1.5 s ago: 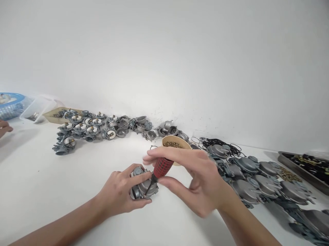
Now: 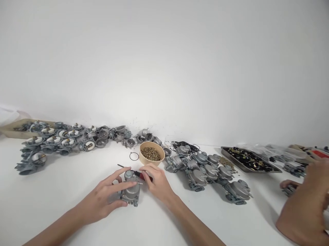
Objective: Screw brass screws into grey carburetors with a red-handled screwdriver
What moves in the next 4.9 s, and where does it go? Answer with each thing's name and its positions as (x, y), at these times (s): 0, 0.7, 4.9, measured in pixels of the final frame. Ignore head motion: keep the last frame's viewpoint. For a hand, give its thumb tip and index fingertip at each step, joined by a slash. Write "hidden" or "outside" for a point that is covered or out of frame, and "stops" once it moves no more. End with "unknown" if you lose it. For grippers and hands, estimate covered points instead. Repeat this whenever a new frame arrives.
grey carburetor: (129, 189) (197, 223) (220, 182)
grey carburetor: (32, 162) (32, 162) (113, 181)
left hand: (122, 198)/(135, 184) (122, 201)/(135, 188) (113, 165)/(116, 169)
right hand: (144, 173)/(138, 172) (197, 226)/(193, 207) (204, 172)/(201, 163)

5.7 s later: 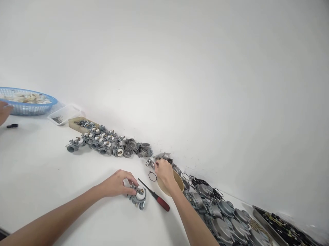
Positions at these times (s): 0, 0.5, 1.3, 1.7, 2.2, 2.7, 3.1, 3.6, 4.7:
grey carburetor cover: (151, 164) (146, 182) (142, 191) (146, 193) stops
small brass screw: hidden hidden hidden hidden hidden hidden hidden (148, 190) (136, 188)
left hand: (136, 193)/(138, 187) (135, 205)/(140, 172) (134, 201)/(142, 178) (141, 196)/(150, 187) (141, 197)/(150, 187) (138, 196)/(146, 184) (141, 197)/(149, 187) (146, 196)/(151, 190) (136, 188)/(136, 190)
right hand: (152, 164)/(155, 161) (152, 180)/(151, 186) (165, 180)/(166, 180) (165, 181)/(166, 180) (164, 181)/(164, 180) (164, 181)/(164, 179) (164, 179)/(165, 178) (147, 190)/(147, 194) (155, 192)/(154, 194)

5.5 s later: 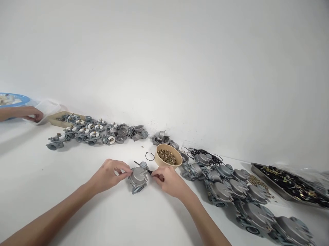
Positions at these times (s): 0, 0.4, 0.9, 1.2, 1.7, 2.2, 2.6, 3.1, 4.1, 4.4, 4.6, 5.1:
red-handled screwdriver: (151, 173) (151, 173) (151, 173) (151, 173) (151, 173) (151, 173) (154, 175) (171, 146) (161, 159) (163, 156) stops
grey carburetor cover: (140, 174) (139, 176) (135, 177) (135, 175) (135, 176) (136, 175) (136, 176) (144, 180) stops
small brass screw: hidden hidden (146, 170) (144, 175) (143, 178) (143, 181) hidden hidden hidden hidden hidden hidden
left hand: (130, 172)/(132, 175) (137, 188)/(145, 171) (135, 186)/(142, 173) (137, 185)/(141, 172) (136, 186)/(141, 173) (137, 186)/(141, 173) (135, 187)/(142, 173) (146, 192)/(151, 178) (144, 191)/(149, 177) (144, 193)/(148, 177) (142, 194)/(148, 177) (142, 194)/(147, 178)
right hand: (156, 177)/(150, 180) (146, 187)/(146, 190) (147, 173)/(146, 176) (147, 175)/(143, 179) (150, 178)/(145, 188) (147, 181)/(142, 186) (159, 178)/(158, 174) (181, 143)/(175, 144) (164, 160)/(158, 158) (162, 161)/(152, 148) (160, 163)/(152, 145) (159, 167)/(155, 151)

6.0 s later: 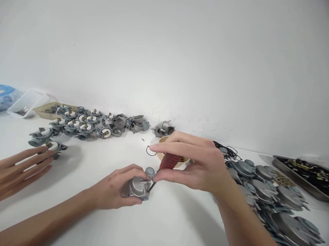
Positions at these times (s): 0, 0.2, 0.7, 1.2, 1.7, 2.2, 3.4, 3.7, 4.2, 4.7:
red-handled screwdriver: (164, 167) (162, 167) (160, 169) (165, 166) (157, 172) (148, 176) (146, 181) (148, 181) (145, 176) (147, 179)
left hand: (139, 201)/(148, 180) (139, 201)/(148, 179) (140, 201)/(148, 181) (141, 212)/(144, 174) (140, 210)/(145, 177) (141, 209)/(145, 176) (140, 208)/(145, 175) (140, 208)/(145, 174) (140, 206)/(144, 176) (140, 204)/(143, 175)
right hand: (156, 174)/(151, 151) (163, 167)/(148, 145) (158, 177)/(149, 159) (167, 165)/(158, 147) (155, 172)/(148, 151) (147, 178)/(137, 159) (151, 182)/(131, 165) (154, 185)/(130, 172) (146, 178)/(131, 172) (152, 175)/(146, 176)

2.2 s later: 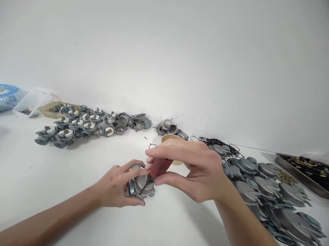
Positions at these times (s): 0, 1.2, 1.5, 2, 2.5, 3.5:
red-handled screwdriver: (156, 171) (155, 175) (156, 175) (152, 171) (155, 173) (155, 164)
left hand: (145, 204)/(149, 173) (145, 203)/(149, 172) (145, 203)/(149, 171) (145, 202)/(148, 173) (144, 199)/(147, 172) (140, 196)/(151, 171)
right hand: (154, 174)/(145, 155) (158, 177)/(139, 161) (161, 180)/(138, 167) (152, 173)/(138, 168) (158, 171)/(153, 171) (168, 163)/(158, 160)

